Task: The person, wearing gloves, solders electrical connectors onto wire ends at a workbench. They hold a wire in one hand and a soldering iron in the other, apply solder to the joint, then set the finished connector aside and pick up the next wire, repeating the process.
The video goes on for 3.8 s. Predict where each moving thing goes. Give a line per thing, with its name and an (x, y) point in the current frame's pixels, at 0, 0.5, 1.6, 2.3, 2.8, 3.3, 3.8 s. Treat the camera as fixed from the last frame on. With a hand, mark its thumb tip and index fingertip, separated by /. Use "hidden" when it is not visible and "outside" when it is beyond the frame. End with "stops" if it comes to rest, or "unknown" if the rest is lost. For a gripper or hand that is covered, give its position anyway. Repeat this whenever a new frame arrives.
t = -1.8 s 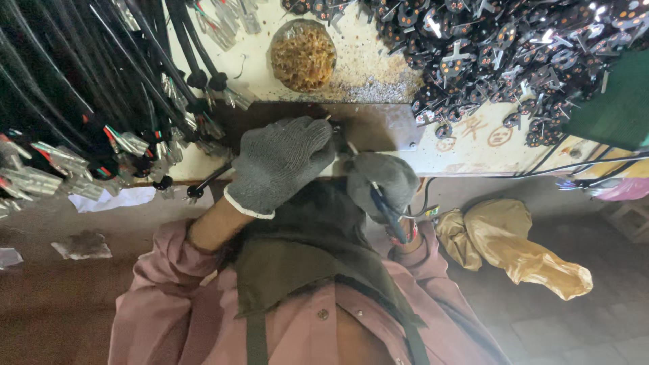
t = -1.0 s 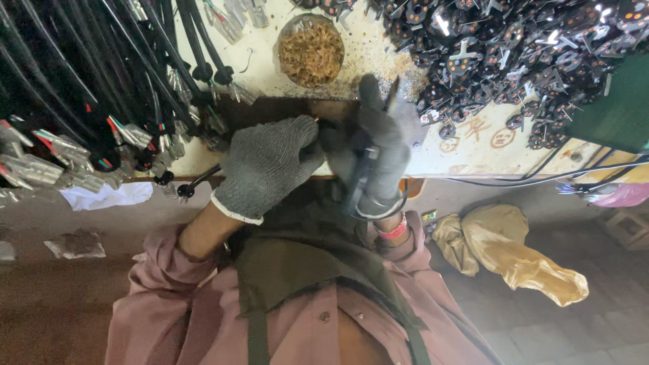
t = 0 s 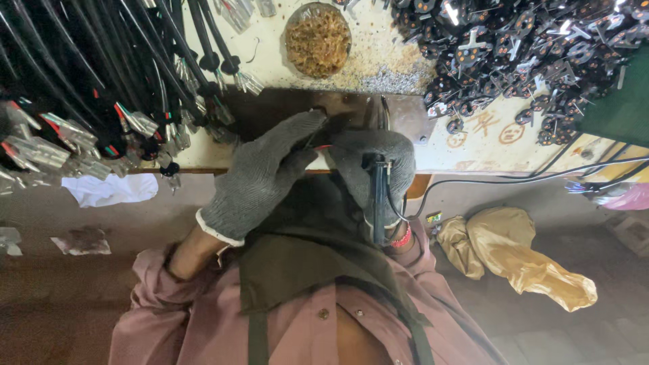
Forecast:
soldering iron with blue handle: (380, 177) (391, 178) (369, 167) (375, 159) (374, 188) (373, 190) (375, 183)
black cable with colored wire ends: (314, 149) (332, 151) (209, 171) (216, 165) (216, 164) (222, 168) (220, 167)
round black connector with metal tab: (322, 116) (337, 131) hidden hidden (331, 120) stops
left hand: (310, 155)/(310, 125) (329, 157)/(331, 155) (308, 150)/(322, 133) (322, 129)/(316, 119) (322, 131)/(316, 120) (327, 143)/(323, 124) (328, 126)/(318, 120)
right hand: (394, 162)/(379, 138) (338, 157)/(362, 147) (340, 133)/(352, 122) (337, 144)/(349, 118) (341, 158)/(351, 142) (347, 169)/(357, 154) (351, 169)/(361, 153)

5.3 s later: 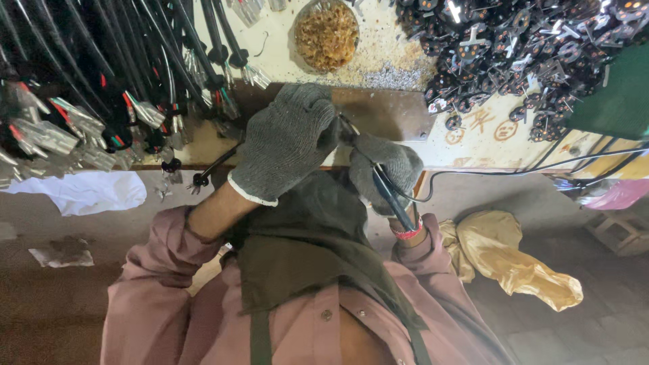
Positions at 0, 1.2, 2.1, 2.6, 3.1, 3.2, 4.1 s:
soldering iron with blue handle: (378, 174) (433, 192) (424, 156) (394, 158) (402, 159) (433, 183) (424, 157)
black cable with colored wire ends: (225, 157) (215, 160) (208, 156) (208, 157) (214, 155) (219, 156) (351, 138)
round black connector with metal tab: (338, 118) (329, 109) (315, 102) (316, 101) (329, 103) (337, 109) (393, 146)
left hand: (331, 123)/(324, 113) (320, 121)/(312, 110) (304, 105)/(300, 104) (303, 107)/(299, 105) (319, 111)/(311, 106) (326, 113)/(320, 109) (320, 152)/(325, 136)
right hand: (354, 167)/(362, 148) (412, 190)/(426, 169) (392, 117)/(402, 107) (363, 124)/(398, 108) (382, 129)/(387, 119) (414, 150)/(433, 132) (419, 123)/(443, 113)

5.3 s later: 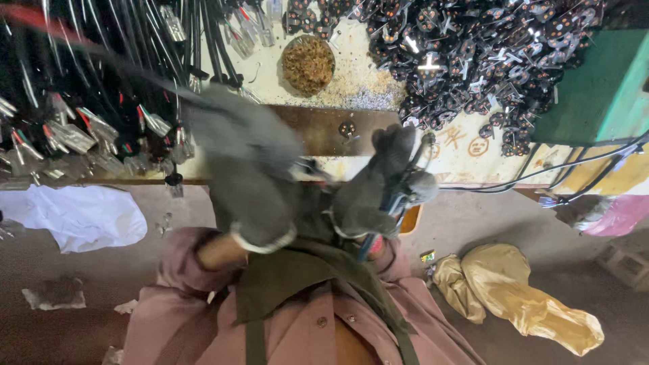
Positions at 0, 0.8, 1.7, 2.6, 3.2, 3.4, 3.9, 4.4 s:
soldering iron with blue handle: (396, 198) (373, 189) (364, 200) (374, 191) (372, 173) (373, 172) (369, 203) (362, 201)
black cable with colored wire ends: (177, 89) (316, 157) (315, 162) (338, 168) (204, 184) (200, 197) (214, 185) (219, 181)
round black connector with metal tab: (347, 129) (347, 129) (347, 129) (347, 129) (344, 133) (342, 134) (327, 132) (327, 130)
left hand: (343, 130)/(337, 110) (310, 165)/(308, 156) (303, 167)/(309, 173) (329, 175)/(326, 175) (292, 112)/(283, 113) (299, 142)/(292, 138) (321, 146)/(311, 144) (324, 149)/(315, 144)
right hand: (351, 159)/(359, 147) (348, 165)/(367, 153) (324, 181)/(347, 156) (346, 173)/(339, 180) (333, 151)/(367, 138) (342, 146)/(357, 138) (354, 188)/(360, 170) (347, 191)/(352, 174)

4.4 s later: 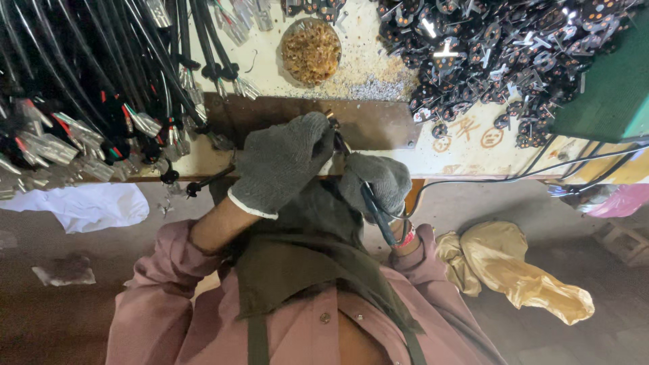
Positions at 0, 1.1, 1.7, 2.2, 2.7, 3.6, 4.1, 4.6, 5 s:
soldering iron with blue handle: (367, 193) (370, 191) (377, 182) (433, 175) (343, 178) (389, 173) (384, 172) (369, 180) (396, 173)
black cable with colored wire ends: (217, 175) (219, 174) (219, 174) (217, 174) (216, 176) (330, 152) (326, 142) (329, 142) (282, 47)
left hand: (328, 140)/(318, 134) (329, 144)/(326, 128) (327, 143)/(325, 131) (325, 145)/(323, 135) (325, 141)/(317, 133) (326, 158)/(327, 149) (323, 155)/(319, 146) (328, 148)/(329, 146) (281, 57)/(276, 56)
right hand: (351, 182)/(357, 165) (349, 178)/(359, 166) (357, 173)/(364, 160) (415, 164)/(405, 146) (330, 164)/(330, 156) (350, 154)/(386, 135) (348, 151)/(370, 133) (345, 155)/(376, 155) (363, 146)/(400, 139)

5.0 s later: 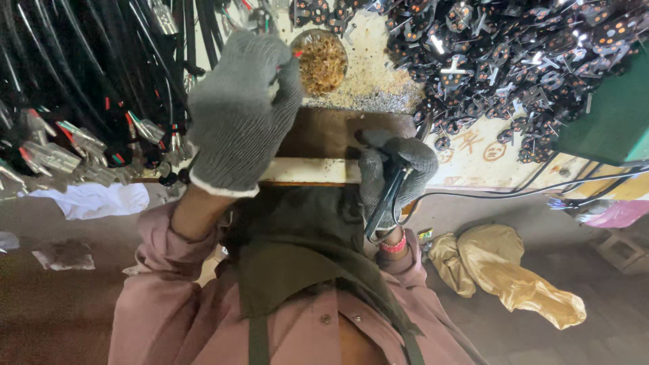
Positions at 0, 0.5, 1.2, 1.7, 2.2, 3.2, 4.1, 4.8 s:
soldering iron with blue handle: (398, 182) (362, 181) (369, 173) (372, 203) (358, 203) (367, 199) (366, 198) (395, 181)
black cable with colored wire ends: (289, 59) (216, 191) (219, 177) (220, 175) (222, 180) (220, 180) (221, 179) (201, 182)
round black connector with metal tab: (329, 138) (331, 143) (337, 138) (334, 136) (335, 140) (333, 138) (334, 137) (309, 137)
left hand: (287, 69)/(283, 68) (322, 167)/(321, 148) (326, 144)/(319, 135) (327, 141)/(316, 136) (326, 159)/(326, 145) (327, 150)/(322, 139) (326, 148)/(324, 139) (300, 139)/(292, 138)
right hand: (366, 153)/(403, 150) (335, 161)/(352, 145) (333, 150)/(346, 130) (352, 182)/(363, 168) (338, 187)/(345, 180) (352, 187)/(357, 176) (365, 172)/(354, 177) (373, 160)/(381, 151)

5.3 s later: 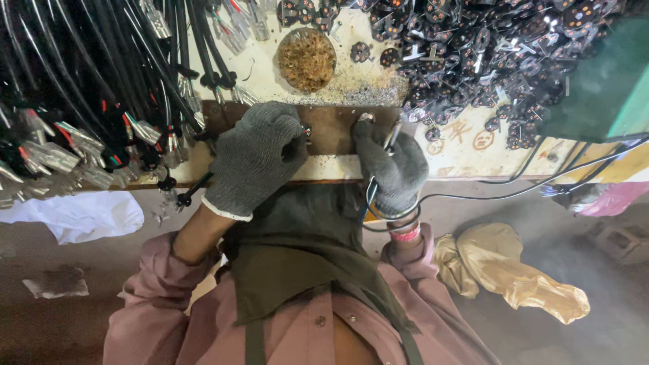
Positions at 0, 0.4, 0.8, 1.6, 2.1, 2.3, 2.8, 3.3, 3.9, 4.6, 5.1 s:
soldering iron with blue handle: (380, 167) (370, 151) (350, 182) (392, 177) (402, 165) (398, 169) (409, 169) (370, 179) (389, 196) (383, 186) (395, 179)
black cable with colored wire ends: (203, 180) (202, 183) (200, 183) (284, 146) hidden hidden hidden hidden hidden hidden hidden
black cable with colored wire ends: hidden hidden hidden hidden hidden hidden (331, 167) (303, 156) (326, 168) (323, 170) (294, 107)
round black connector with metal tab: (306, 132) (305, 133) (305, 133) (328, 139) hidden hidden hidden hidden hidden hidden hidden
left hand: (298, 135)/(288, 135) (300, 141)/(292, 133) (297, 140)/(293, 128) (281, 160)/(276, 133) (388, 129)/(399, 106) (202, 19)/(194, 17) (292, 200)/(305, 168) (301, 167)/(298, 155) (321, 177)/(320, 164) (317, 181)/(317, 167) (290, 112)/(280, 111)
right hand: (366, 137)/(361, 133) (344, 127)/(371, 113) (352, 151)/(345, 134) (370, 147)/(394, 140) (384, 148)/(397, 142) (384, 134)/(384, 139) (377, 145)/(382, 137) (370, 165)/(371, 156) (329, 174)/(343, 160) (336, 175)/(370, 145) (367, 142)/(379, 140)

